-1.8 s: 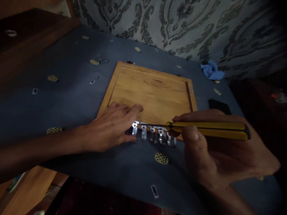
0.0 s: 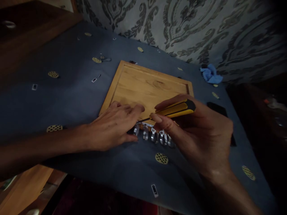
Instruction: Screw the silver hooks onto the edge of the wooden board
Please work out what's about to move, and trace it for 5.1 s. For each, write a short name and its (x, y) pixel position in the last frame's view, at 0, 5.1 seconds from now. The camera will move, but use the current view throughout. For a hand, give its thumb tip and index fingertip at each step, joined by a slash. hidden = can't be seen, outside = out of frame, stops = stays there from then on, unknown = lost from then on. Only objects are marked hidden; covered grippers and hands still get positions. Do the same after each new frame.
left hand: (138, 137)/(143, 119) (100, 78)/(99, 76)

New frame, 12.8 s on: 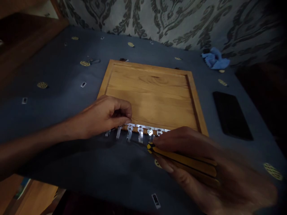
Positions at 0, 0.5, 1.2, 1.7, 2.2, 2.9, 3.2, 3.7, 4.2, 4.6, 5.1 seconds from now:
yellow and black screwdriver: hidden hidden (173, 131) (149, 127) (149, 126) (140, 103) hidden hidden hidden hidden (139, 107)
left hand: (128, 120)/(128, 123) (127, 122)/(128, 125) (121, 170)/(126, 173) (123, 169)/(129, 171) (118, 166)/(134, 167) (125, 173)/(135, 173) (137, 111)/(133, 117) (170, 109)/(155, 117) (157, 106)/(159, 111) (153, 101)/(151, 111) (118, 140)/(117, 118)

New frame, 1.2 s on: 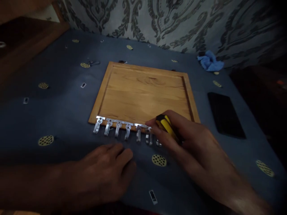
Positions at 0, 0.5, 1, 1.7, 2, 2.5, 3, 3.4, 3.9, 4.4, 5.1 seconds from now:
yellow and black screwdriver: (168, 128) (147, 125) (146, 124) (139, 103) hidden hidden hidden hidden (138, 106) stops
left hand: (119, 167)/(124, 171) (122, 166)/(128, 168) (117, 164)/(132, 164) (123, 169)/(133, 169) (134, 109)/(130, 114) (162, 106)/(149, 113) (151, 103)/(154, 109) (147, 99)/(146, 108) (117, 137)/(116, 117) (109, 136)/(117, 122) (113, 139)/(120, 120)
right hand: (152, 127)/(160, 138) (136, 127)/(144, 135) (135, 126)/(144, 133) (139, 105)/(133, 105) (133, 106)/(126, 106) (139, 125)/(142, 101) (146, 102)/(148, 95) (144, 108)/(144, 97) (146, 111)/(153, 103) (150, 113)/(156, 110) (131, 122)/(134, 117)

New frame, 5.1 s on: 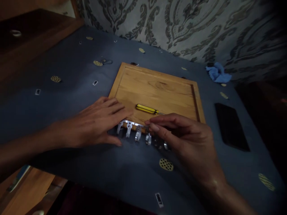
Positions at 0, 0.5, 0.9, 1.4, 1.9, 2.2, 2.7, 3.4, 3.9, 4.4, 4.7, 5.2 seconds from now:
small metal screw: hidden (166, 117) (170, 122) (171, 121) (157, 121) hidden hidden hidden hidden hidden hidden hidden
left hand: (123, 139)/(132, 121) (166, 122)/(162, 135) (168, 121)/(167, 133) (168, 124)/(171, 135) (146, 144)/(151, 115) (139, 147)/(148, 123) (137, 140)/(145, 128) (136, 140)/(149, 123) (136, 139)/(145, 126) (137, 138)/(146, 124) (135, 140)/(147, 121) (133, 140)/(143, 123)
right hand: (147, 124)/(150, 120) (169, 115)/(182, 110) (164, 116)/(180, 111) (165, 121)/(172, 120) (156, 122)/(156, 122) (148, 127)/(144, 128) (142, 127)/(138, 130) (143, 128)/(142, 135) (141, 128)/(141, 135) (142, 131)/(136, 131) (161, 116)/(155, 116) (160, 114)/(153, 112)

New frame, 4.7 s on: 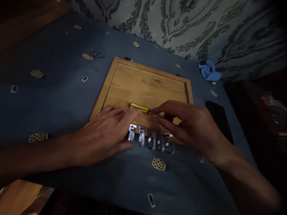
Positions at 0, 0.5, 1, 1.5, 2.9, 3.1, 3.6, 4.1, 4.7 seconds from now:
yellow and black screwdriver: (143, 109) (143, 109) (147, 104) (208, 141) (171, 124) (168, 116) (166, 118) (168, 120) (173, 117)
right hand: (154, 115)/(149, 115) (153, 112)/(147, 110) (151, 108)/(150, 107) (197, 133)/(179, 130) (143, 134)/(142, 133) (147, 126)/(143, 127) (141, 130)/(147, 121) (143, 133)/(152, 126) (145, 123)/(157, 122)

